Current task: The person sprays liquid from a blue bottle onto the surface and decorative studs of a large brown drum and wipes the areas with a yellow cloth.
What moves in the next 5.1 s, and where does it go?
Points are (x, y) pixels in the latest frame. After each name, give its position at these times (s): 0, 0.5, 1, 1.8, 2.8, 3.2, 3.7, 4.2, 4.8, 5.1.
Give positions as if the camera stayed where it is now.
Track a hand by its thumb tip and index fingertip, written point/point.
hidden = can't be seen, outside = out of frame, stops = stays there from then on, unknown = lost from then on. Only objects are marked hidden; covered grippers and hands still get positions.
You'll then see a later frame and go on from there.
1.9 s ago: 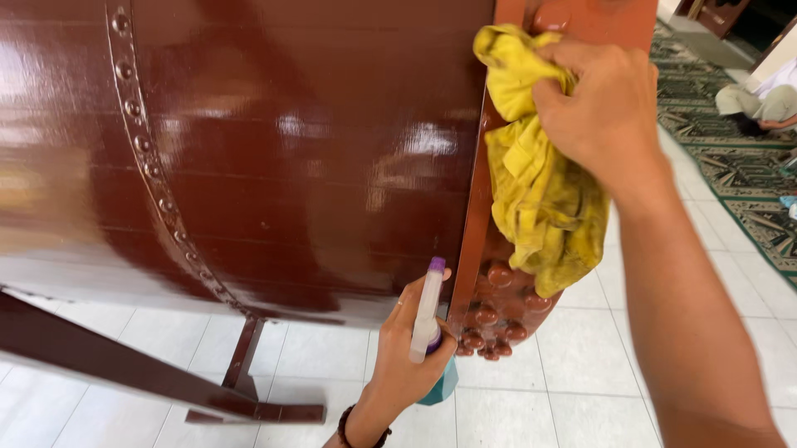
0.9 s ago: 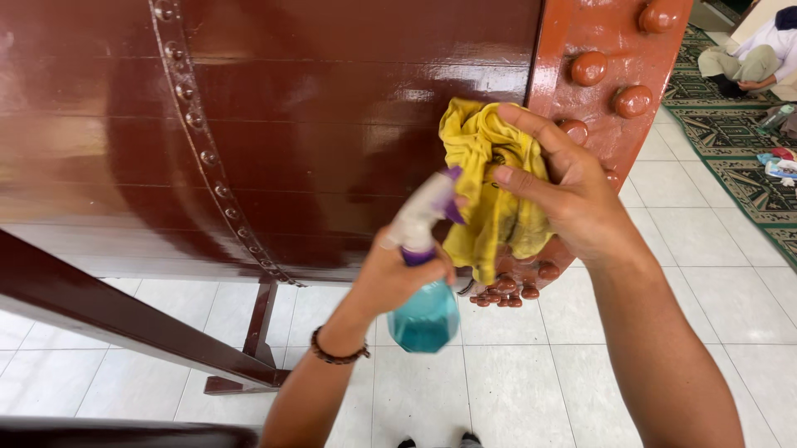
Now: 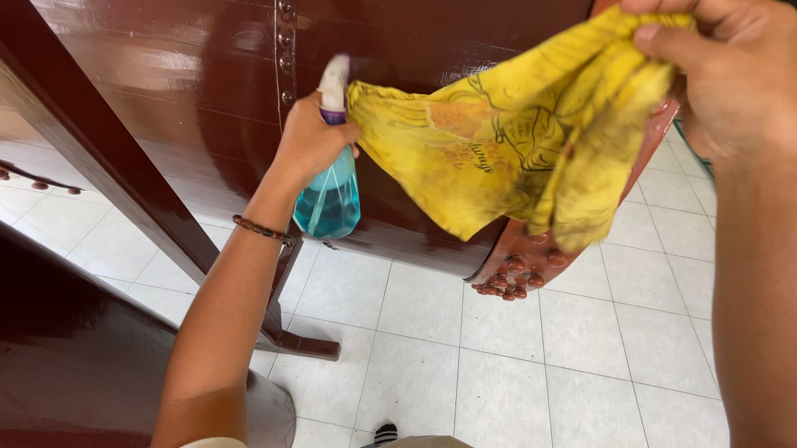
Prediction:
blue spray bottle with white and purple nozzle: (330, 162) (334, 188) (430, 186) (345, 183) (452, 203) (449, 236) (477, 230) (489, 298) (440, 298) (440, 322)
yellow cloth: (523, 137) (515, 150) (518, 214) (570, 198) (545, 222) (596, 238) (602, 220) (574, 285) (548, 338) (576, 338)
left hand: (355, 126)/(350, 108) (366, 175)/(377, 76) (462, 163)/(485, 122) (375, 160)/(398, 132) (477, 185)/(507, 138) (478, 225)/(513, 155) (506, 214)/(544, 177) (527, 294)/(554, 261) (460, 285)/(488, 250) (468, 309)/(481, 274)
right hand: (639, 31)/(627, 13) (573, 36)/outside (602, 151)/(637, 155) (644, 148)/(628, 152) (559, 239)/(569, 204) (605, 187)/(624, 144) (621, 212)/(642, 147) (585, 247)/(621, 196) (591, 357)/(567, 333) (604, 329)/(582, 301)

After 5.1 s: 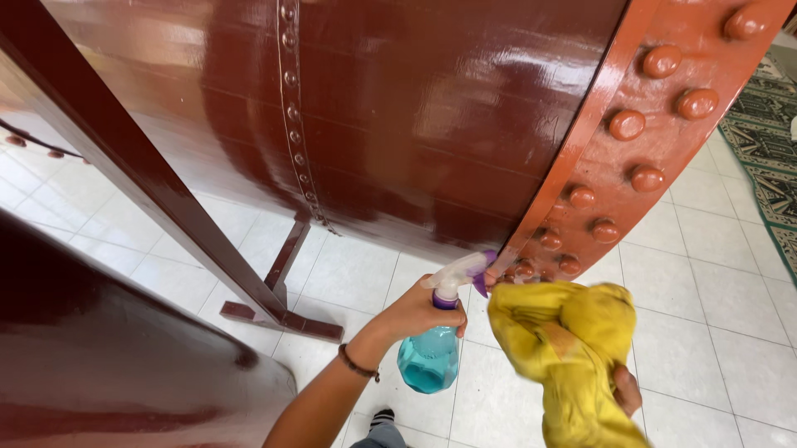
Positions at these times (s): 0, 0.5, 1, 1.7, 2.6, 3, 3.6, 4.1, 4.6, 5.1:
blue spray bottle with white and purple nozzle: (436, 331) (447, 296) (394, 243) (354, 230) (330, 218) (338, 220) (325, 141) (297, 137) (198, 168) (178, 220)
yellow cloth: (573, 355) (442, 353) (418, 333) (483, 202) (488, 167) (475, 195) outside outside outside (334, 139)
left hand: (465, 320)/(481, 285) (479, 281)/(470, 225) (426, 241)/(434, 184) (384, 225)/(398, 175) (359, 216)/(373, 167) (366, 221)/(382, 178) (356, 140)/(373, 73) (328, 123)/(341, 56) (230, 155)/(238, 83) (212, 204)/(224, 143)
right hand: (601, 350)/(583, 317) (453, 318)/(450, 300) (427, 292)/(433, 278) (442, 205)/(480, 188) (459, 182)/(494, 157) (463, 195)/(489, 173) outside outside (298, 23)/outside (324, 149)/(309, 109)

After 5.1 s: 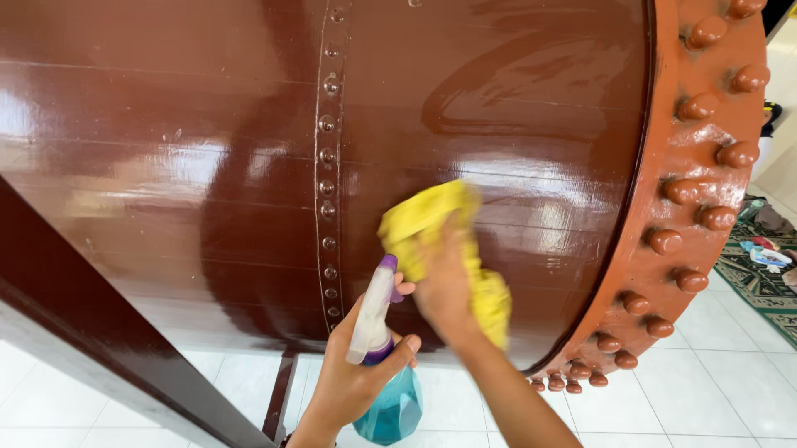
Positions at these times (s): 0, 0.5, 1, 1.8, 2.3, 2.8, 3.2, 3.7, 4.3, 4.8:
blue spray bottle with white and purple nozzle: (380, 370) (383, 381) (392, 392) (383, 412) (384, 397) (355, 381) (342, 377) (344, 370) (334, 376) (344, 379)
yellow cloth: (442, 249) (570, 211) (540, 317) (523, 317) (378, 274) (388, 255) (366, 220) (350, 159) (500, 274) (574, 268)
left hand: (415, 344)/(399, 280) (415, 355)/(395, 293) (419, 363)/(393, 302) (405, 382)/(375, 330) (406, 371)/(370, 306) (381, 354)/(354, 296) (367, 350)/(340, 297) (365, 348)/(340, 293) (359, 354)/(335, 295) (366, 358)/(342, 301)
right hand: (429, 259)/(418, 227) (591, 210)/(595, 165) (540, 328)/(553, 302) (509, 315)/(520, 296) (396, 280)/(372, 262) (394, 263)/(380, 240) (379, 227)/(360, 193) (373, 139)/(345, 106) (477, 286)/(508, 262) (568, 251)/(592, 233)

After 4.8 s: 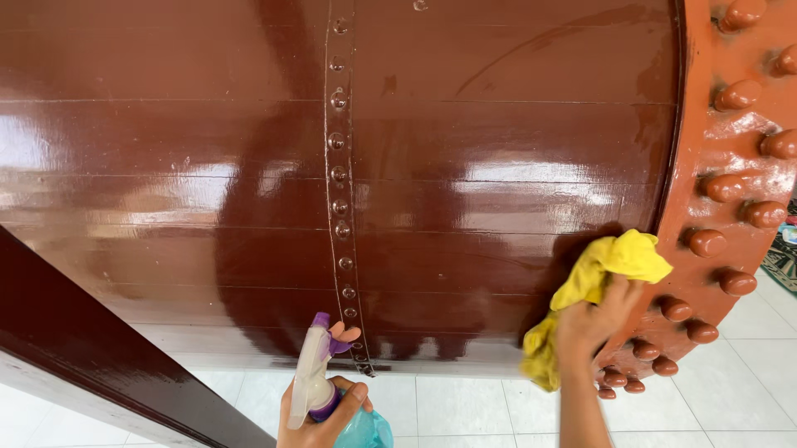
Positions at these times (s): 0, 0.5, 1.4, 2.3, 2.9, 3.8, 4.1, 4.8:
blue spray bottle with white and purple nozzle: (336, 411) (335, 402) (359, 394) (475, 224) (478, 226) (412, 262) (403, 261) (402, 239)
yellow cloth: (590, 286) (591, 234) (386, 154) (699, 83) (509, 127) (450, 240) (418, 40) outside
left hand: (360, 388)/(336, 325) (363, 384)/(335, 320) (392, 378)/(358, 293) (520, 188)/(503, 144) (521, 194)/(511, 153) (454, 241)/(446, 186) (436, 245)/(423, 176) (434, 227)/(413, 146)
right hand: (584, 266)/(610, 248) (617, 234)/(618, 187) (409, 153)/(384, 124) (742, 50)/(736, 24) (498, 160)/(493, 129) (459, 245)/(435, 222) outside outside

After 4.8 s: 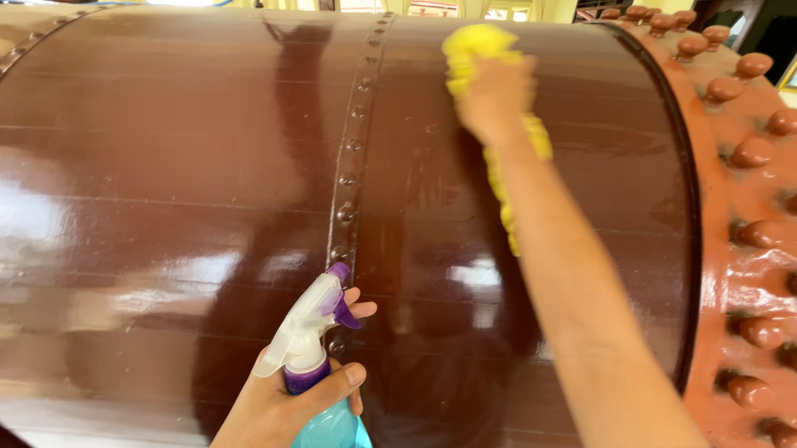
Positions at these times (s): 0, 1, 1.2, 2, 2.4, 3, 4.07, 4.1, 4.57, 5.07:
blue spray bottle with white and purple nozzle: (314, 392) outside outside outside outside outside outside outside outside outside
yellow cloth: (488, 100) (602, 381) outside (602, 206) (320, 223) (330, 399) outside outside outside (513, 433)
left hand: (355, 375)/(339, 278) outside/(371, 384) outside/(362, 410) outside/(274, 418) outside/(237, 416) outside outside outside outside outside
right hand: (477, 99)/(473, 68) (638, 403)/(629, 358) outside (617, 165)/(623, 135) (326, 230)/(304, 212) (359, 411)/(341, 377) outside outside outside/(578, 444) (514, 430)/(519, 404)

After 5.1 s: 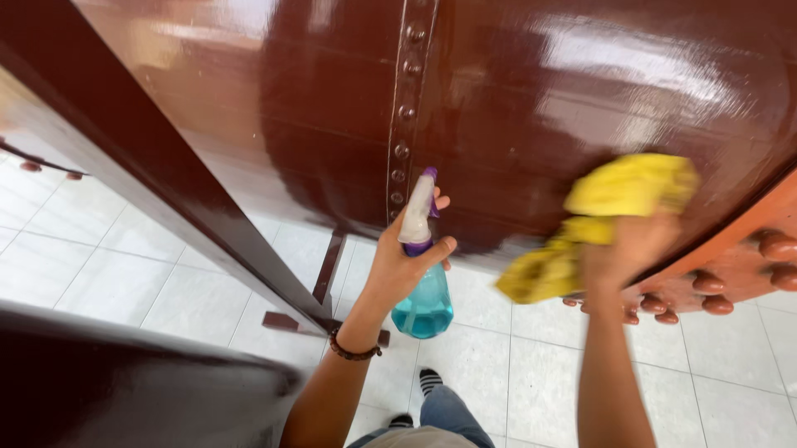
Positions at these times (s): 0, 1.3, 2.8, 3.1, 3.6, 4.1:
blue spray bottle with white and purple nozzle: (420, 269) (424, 315) (329, 306) (323, 300) (318, 294) (303, 270)
yellow cloth: (598, 218) (683, 169) (411, 253) (422, 122) (327, 240) (302, 78)
left hand: (450, 247)/(436, 195) (448, 293)/(425, 235) (359, 282)/(338, 228) (347, 276)/(321, 218) (348, 267)/(329, 209) (332, 237)/(310, 178)
right hand: (600, 216)/(617, 194) (675, 168)/(722, 139) (408, 255)/(415, 257) (430, 130)/(423, 90) (339, 214)/(336, 192) (323, 23)/(313, 7)

